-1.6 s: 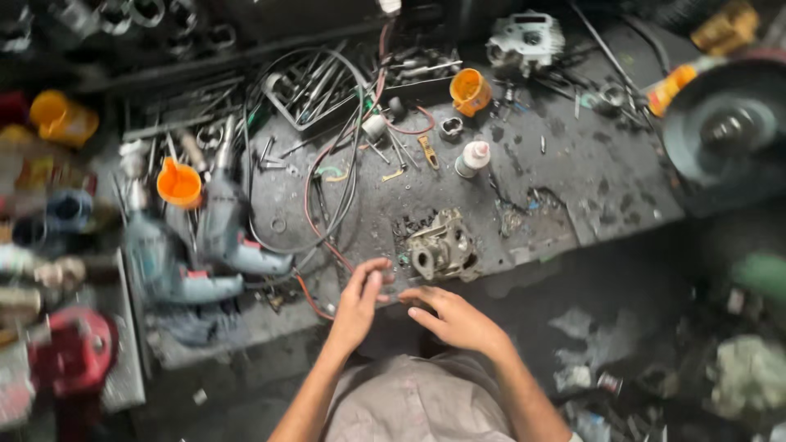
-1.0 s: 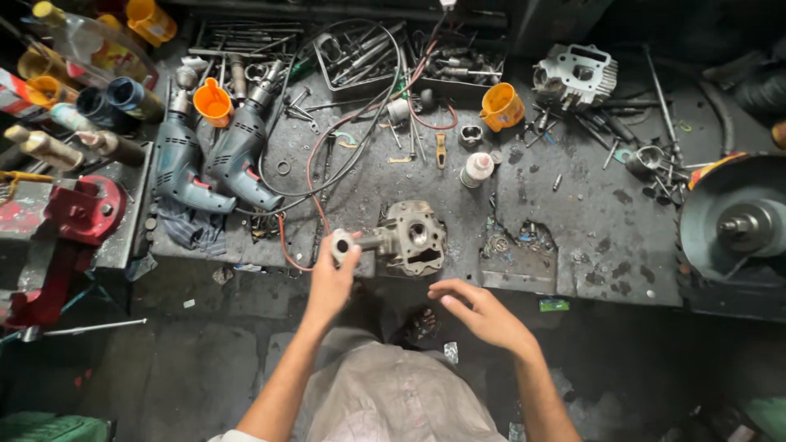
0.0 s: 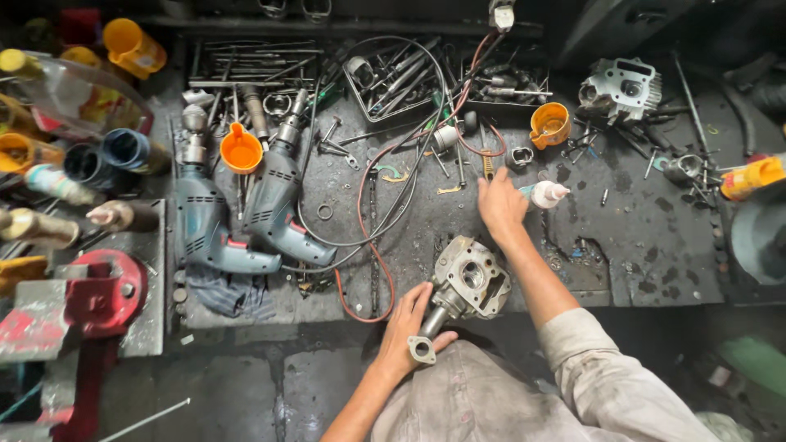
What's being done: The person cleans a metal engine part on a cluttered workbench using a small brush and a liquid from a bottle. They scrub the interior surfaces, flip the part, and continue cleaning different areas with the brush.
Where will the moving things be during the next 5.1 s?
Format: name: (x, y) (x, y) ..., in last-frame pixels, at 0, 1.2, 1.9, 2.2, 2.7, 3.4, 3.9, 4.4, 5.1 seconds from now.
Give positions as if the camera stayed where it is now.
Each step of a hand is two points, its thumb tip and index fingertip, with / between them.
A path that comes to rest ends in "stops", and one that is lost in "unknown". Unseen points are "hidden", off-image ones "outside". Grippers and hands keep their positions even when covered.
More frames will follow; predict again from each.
metal cylinder head with intake pipe: (469, 280) (474, 274) (466, 255) (463, 213) stops
yellow-handled scraper knife: (488, 163) (520, 237) (557, 241) (560, 240) (534, 236) (539, 234) (541, 230) stops
left hand: (451, 335)/(424, 281) (469, 254)/(472, 220) (439, 238)/(441, 209) (444, 204)/(441, 172) (455, 206)/(459, 173) stops
right hand: (476, 174)/(505, 157) (506, 231)/(511, 222) (535, 226)/(532, 224) (525, 227)/(536, 220) (495, 215)/(500, 218) (495, 214)/(501, 222) (494, 219)/(502, 225) stops

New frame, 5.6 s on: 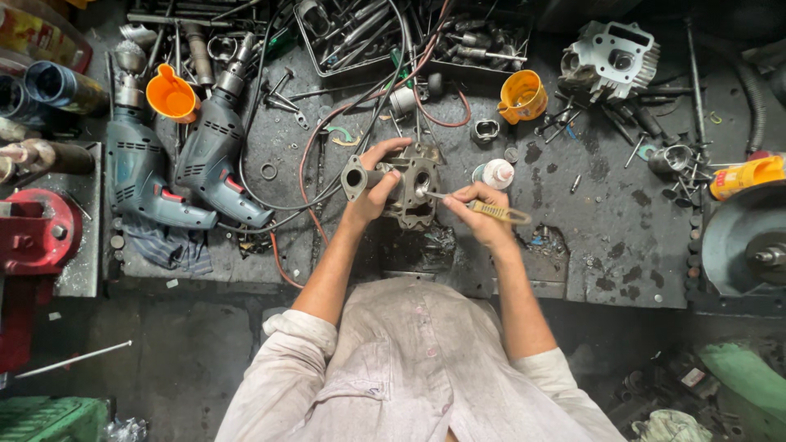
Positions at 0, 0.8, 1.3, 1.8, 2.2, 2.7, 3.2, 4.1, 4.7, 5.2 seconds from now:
yellow-handled scraper knife: (489, 210) (464, 227) (473, 201) (483, 205) (465, 196) (465, 192) (464, 215) (459, 209) (464, 204) (466, 206)
right hand: (443, 196)/(451, 198) (439, 202)/(439, 197) (440, 190)/(451, 189) (441, 193)/(450, 195) (434, 183)/(442, 184) (435, 187)/(449, 187) (432, 186)/(440, 188) (432, 186)/(438, 187) (436, 186)/(448, 189) (436, 186)/(447, 190)

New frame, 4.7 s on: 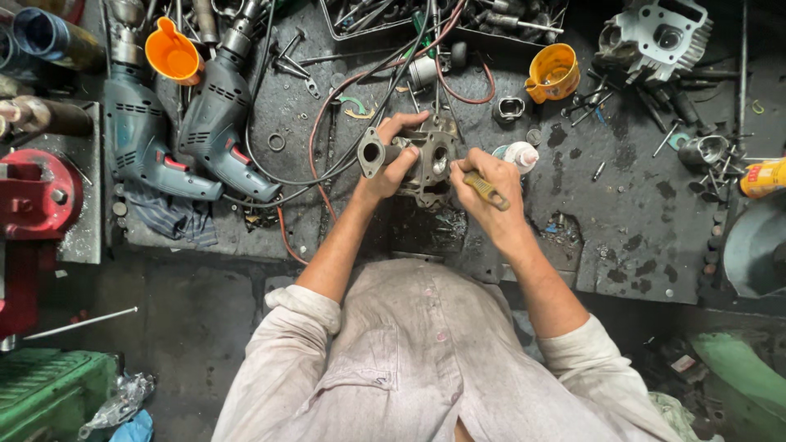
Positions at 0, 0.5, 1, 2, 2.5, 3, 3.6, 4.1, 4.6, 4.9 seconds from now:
yellow-handled scraper knife: (483, 188) (484, 190) (498, 188) (505, 176) (498, 188) (505, 191) (490, 211) (483, 184) (508, 174) (506, 184)
left hand: (414, 153)/(423, 116) (418, 157)/(426, 116) (415, 160)/(425, 123) (414, 163)/(421, 123) (413, 156)/(422, 120) (418, 168)/(424, 134) (421, 173)/(424, 137) (415, 155)/(421, 125) stops

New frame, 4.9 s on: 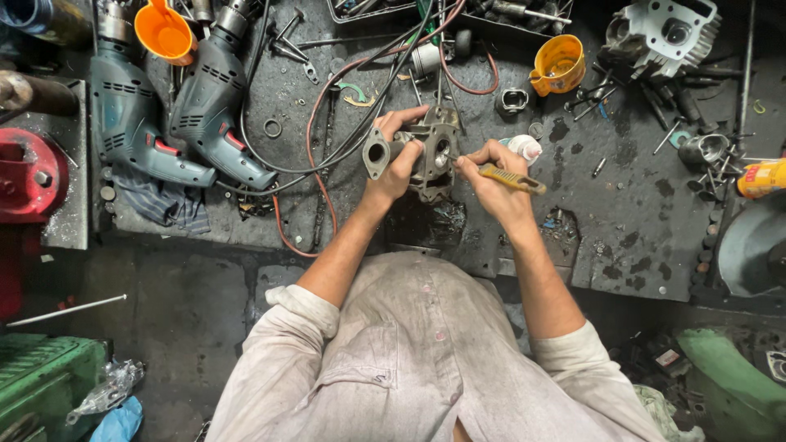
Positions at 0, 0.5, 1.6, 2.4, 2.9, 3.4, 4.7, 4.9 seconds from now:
yellow-handled scraper knife: (506, 178) (477, 187) (509, 150) (501, 144) (494, 145) (507, 150) (502, 143) (491, 140)
left hand: (418, 146)/(423, 114) (416, 140)/(424, 108) (412, 118)/(425, 99) (414, 112)/(430, 94) stops
right hand: (460, 158)/(470, 165) (450, 152)/(460, 158) (460, 143)/(471, 150) (453, 144)/(465, 144) (453, 147)/(463, 142) (462, 142)/(474, 139) (453, 144)/(468, 146) (446, 143)/(460, 140)

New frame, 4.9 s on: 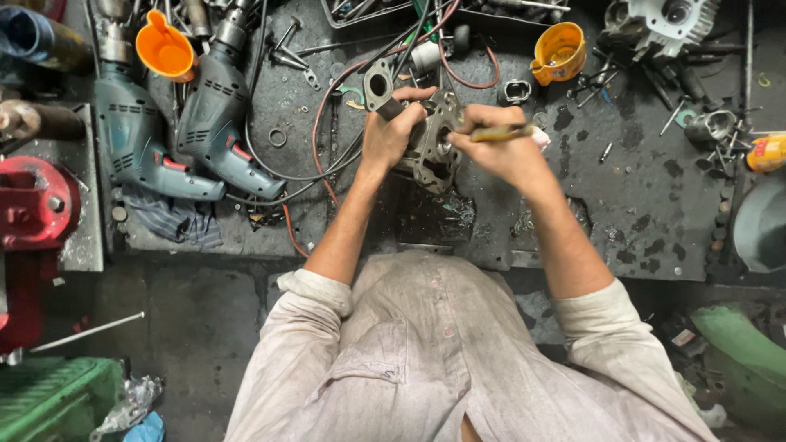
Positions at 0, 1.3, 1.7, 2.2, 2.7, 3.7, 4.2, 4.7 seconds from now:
metal cylinder head with intake pipe: (431, 141) (432, 141) (434, 143) (435, 143) (390, 184) (408, 154) (412, 137) (412, 135)
yellow-handled scraper knife: (496, 133) (580, 183) (565, 158) (637, 124) (611, 209) (501, 200) (463, 183) (445, 162)
white squeeze bottle with nozzle: (539, 139) (539, 139) (591, 127) (657, 103) (643, 105) stops
left hand: (418, 110)/(430, 96) (417, 112)/(429, 94) (412, 116)/(423, 96) (414, 111)/(427, 91) (418, 128)/(423, 132) (427, 154)/(426, 126) (428, 129)/(431, 100) (433, 127)/(437, 101)
right hand: (451, 139)/(464, 135) (563, 138)/(595, 121) (545, 121)/(639, 98) (617, 84)/(729, 61) (623, 170)/(584, 152) (538, 241)/(501, 154) (469, 186)/(473, 171) (445, 166)/(448, 158)

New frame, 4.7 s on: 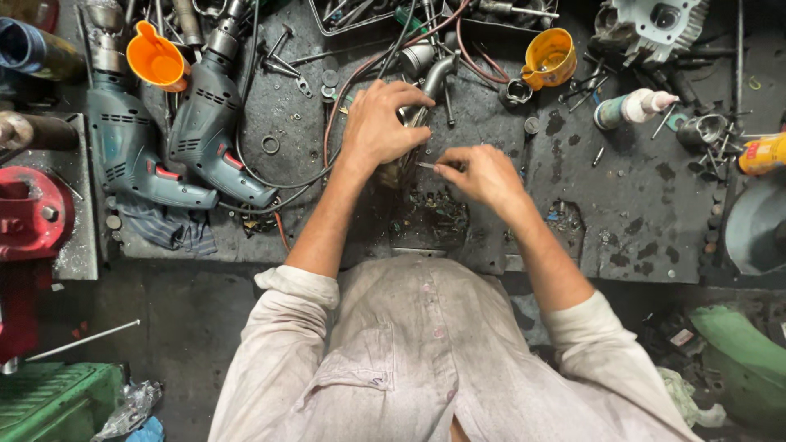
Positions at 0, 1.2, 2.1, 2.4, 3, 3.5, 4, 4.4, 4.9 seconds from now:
yellow-handled scraper knife: (436, 167) (483, 156) (478, 132) (440, 165) (482, 159) (475, 164) (476, 166) (479, 150) (480, 155)
left hand: (423, 132)/(427, 107) (425, 137)/(429, 110) (426, 121)/(429, 97) (425, 123)/(428, 99) (426, 124)/(431, 100) (424, 123)/(428, 99) (426, 118)/(427, 98) stops
right hand: (436, 171)/(439, 163) (435, 163)/(448, 162) (442, 152)/(446, 145) (435, 168)/(441, 166) (437, 165)/(445, 160) (435, 166)/(442, 163) (432, 163)/(449, 160) (437, 163)/(450, 160) (434, 156)/(449, 153)

